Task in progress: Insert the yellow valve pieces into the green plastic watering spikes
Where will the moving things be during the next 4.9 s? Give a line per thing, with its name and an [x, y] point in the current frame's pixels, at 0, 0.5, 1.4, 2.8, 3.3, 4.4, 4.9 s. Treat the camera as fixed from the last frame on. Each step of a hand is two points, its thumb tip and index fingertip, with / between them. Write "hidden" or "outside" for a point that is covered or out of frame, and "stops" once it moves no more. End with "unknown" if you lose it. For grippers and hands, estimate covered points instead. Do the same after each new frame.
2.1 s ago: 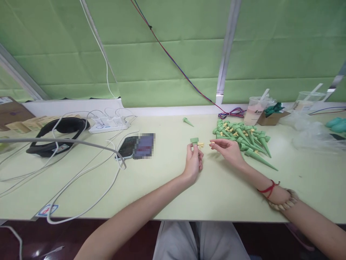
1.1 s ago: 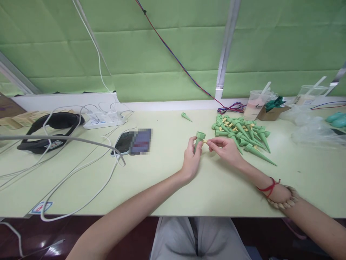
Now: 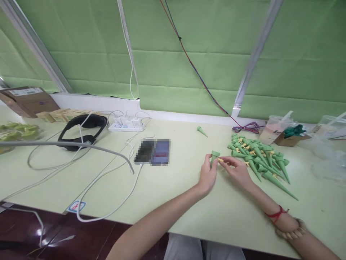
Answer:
green plastic watering spike: [214, 159] [198, 145] [203, 149] [202, 152] [202, 150] [205, 153] [203, 153]
yellow valve piece: [220, 160] [204, 147] [207, 151] [208, 154] [207, 152] [210, 155] [209, 155]
left hand: [219, 158]/[218, 158] [201, 144]/[201, 148] [206, 148]/[203, 154] [208, 154]/[204, 153] [207, 150]/[204, 155] [212, 154]/[208, 157] [208, 156]/[206, 158]
right hand: [221, 161]/[219, 160] [207, 144]/[203, 150] [210, 148]/[206, 157] [208, 155]/[206, 157] [209, 154]/[207, 153] [211, 156]/[209, 161] [210, 152]/[213, 163]

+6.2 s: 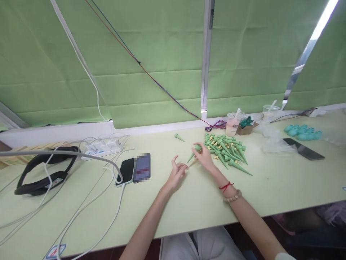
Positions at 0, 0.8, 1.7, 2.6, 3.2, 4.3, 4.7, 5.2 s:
green plastic watering spike: [179, 137] [178, 138] [172, 163] [194, 164] [189, 162] [191, 161] stops
yellow valve piece: [207, 162] [207, 162] hidden hidden [200, 159] [195, 160] stops
left hand: [185, 166]/[179, 156] [179, 165]/[179, 158] [177, 158]/[174, 156] [192, 153]/[196, 155] [186, 151]/[193, 153] [190, 152]/[194, 154] [193, 153]/[193, 154] [188, 152]/[193, 155]
right hand: [194, 149]/[194, 146] [178, 145]/[179, 142] [192, 158]/[191, 158] [206, 160]/[203, 158] [200, 155]/[199, 156] [196, 159]/[196, 159] stops

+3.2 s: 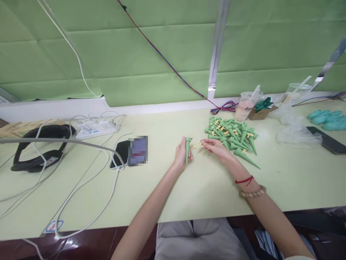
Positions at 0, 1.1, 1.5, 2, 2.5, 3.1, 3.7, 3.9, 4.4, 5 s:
yellow valve piece: [201, 147] [195, 147] [196, 149] [195, 147] [195, 150] [195, 152] [195, 152] [192, 147] stops
left hand: [184, 136]/[194, 139] [189, 138]/[194, 140] [192, 140]/[193, 140] [187, 138]/[193, 142] [191, 140]/[195, 143] [193, 143]/[194, 146] [193, 145]/[194, 144] [186, 140]/[191, 144] [192, 145]/[193, 148] [187, 140]/[192, 148]
right hand: [201, 142]/[200, 142] [196, 146]/[196, 146] [196, 146]/[196, 147] [195, 146]/[195, 144] [196, 151]/[196, 153] [196, 153]/[195, 156] [195, 145]/[198, 158] [193, 149]/[195, 153] [193, 150]/[199, 158] [191, 149]/[195, 154]

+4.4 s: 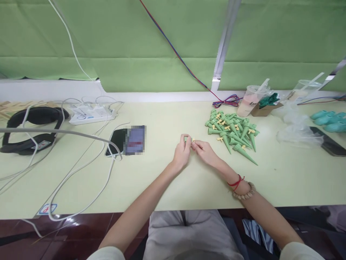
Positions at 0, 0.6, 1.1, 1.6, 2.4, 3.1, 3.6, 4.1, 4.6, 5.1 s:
left hand: [191, 137]/[192, 140] [185, 132]/[191, 141] [188, 133]/[190, 148] [185, 136]/[191, 138] [187, 133]/[190, 144] [193, 138]/[194, 139] [186, 130]/[191, 139] [190, 132]/[195, 145] [185, 135]/[191, 136] [180, 131]/[186, 134]
right hand: [192, 142]/[197, 151] [190, 141]/[193, 147] [194, 146]/[193, 147] [192, 142]/[195, 154] [192, 145]/[193, 145] [193, 141]/[198, 151] [192, 140]/[192, 140] [196, 144]/[194, 144] [192, 145]/[192, 149] [199, 133]/[194, 137]

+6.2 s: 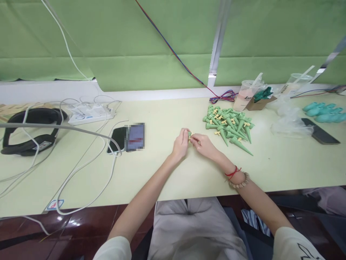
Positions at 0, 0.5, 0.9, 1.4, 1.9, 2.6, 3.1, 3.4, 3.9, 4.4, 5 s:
green plastic watering spike: [189, 136] [179, 134] [179, 136] [181, 137] [182, 136] [185, 135] stops
yellow valve piece: [190, 137] [183, 134] [184, 133] [187, 132] [187, 133] stops
left hand: [187, 131]/[192, 134] [175, 125]/[183, 129] [175, 125]/[184, 130] [178, 125]/[187, 130] [179, 124]/[188, 130] [183, 126]/[188, 130] stops
right hand: [191, 139]/[190, 145] [194, 134]/[192, 129] [193, 137]/[191, 138] [193, 132]/[191, 128] [191, 135]/[190, 132] [191, 137]/[191, 139] [189, 136]/[189, 135] [191, 133]/[190, 137] [191, 135]/[191, 137] [191, 135]/[191, 137] [191, 135]/[191, 141]

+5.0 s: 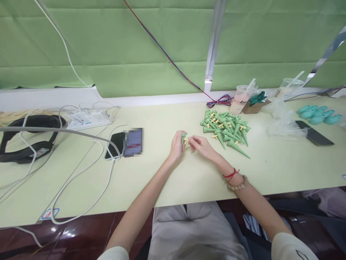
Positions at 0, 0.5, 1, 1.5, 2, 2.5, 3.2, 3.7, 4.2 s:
green plastic watering spike: [183, 139] [185, 140] [184, 140] [182, 140] [184, 138] [180, 137] [185, 138] [185, 138] [193, 140]
left hand: [181, 131]/[187, 135] [183, 134]/[188, 135] [181, 130]/[188, 135] [186, 137]/[185, 135] [181, 130]/[186, 134] [184, 134]/[186, 134] [186, 136]/[189, 135] [187, 134]/[190, 136] [192, 140]/[188, 134]
right hand: [189, 140]/[189, 146] [188, 141]/[192, 149] [189, 141]/[190, 146] [187, 140]/[193, 148] [189, 142]/[189, 142] [189, 141]/[193, 150] [189, 138]/[187, 145] [187, 145]/[184, 143] [201, 130]/[202, 123]

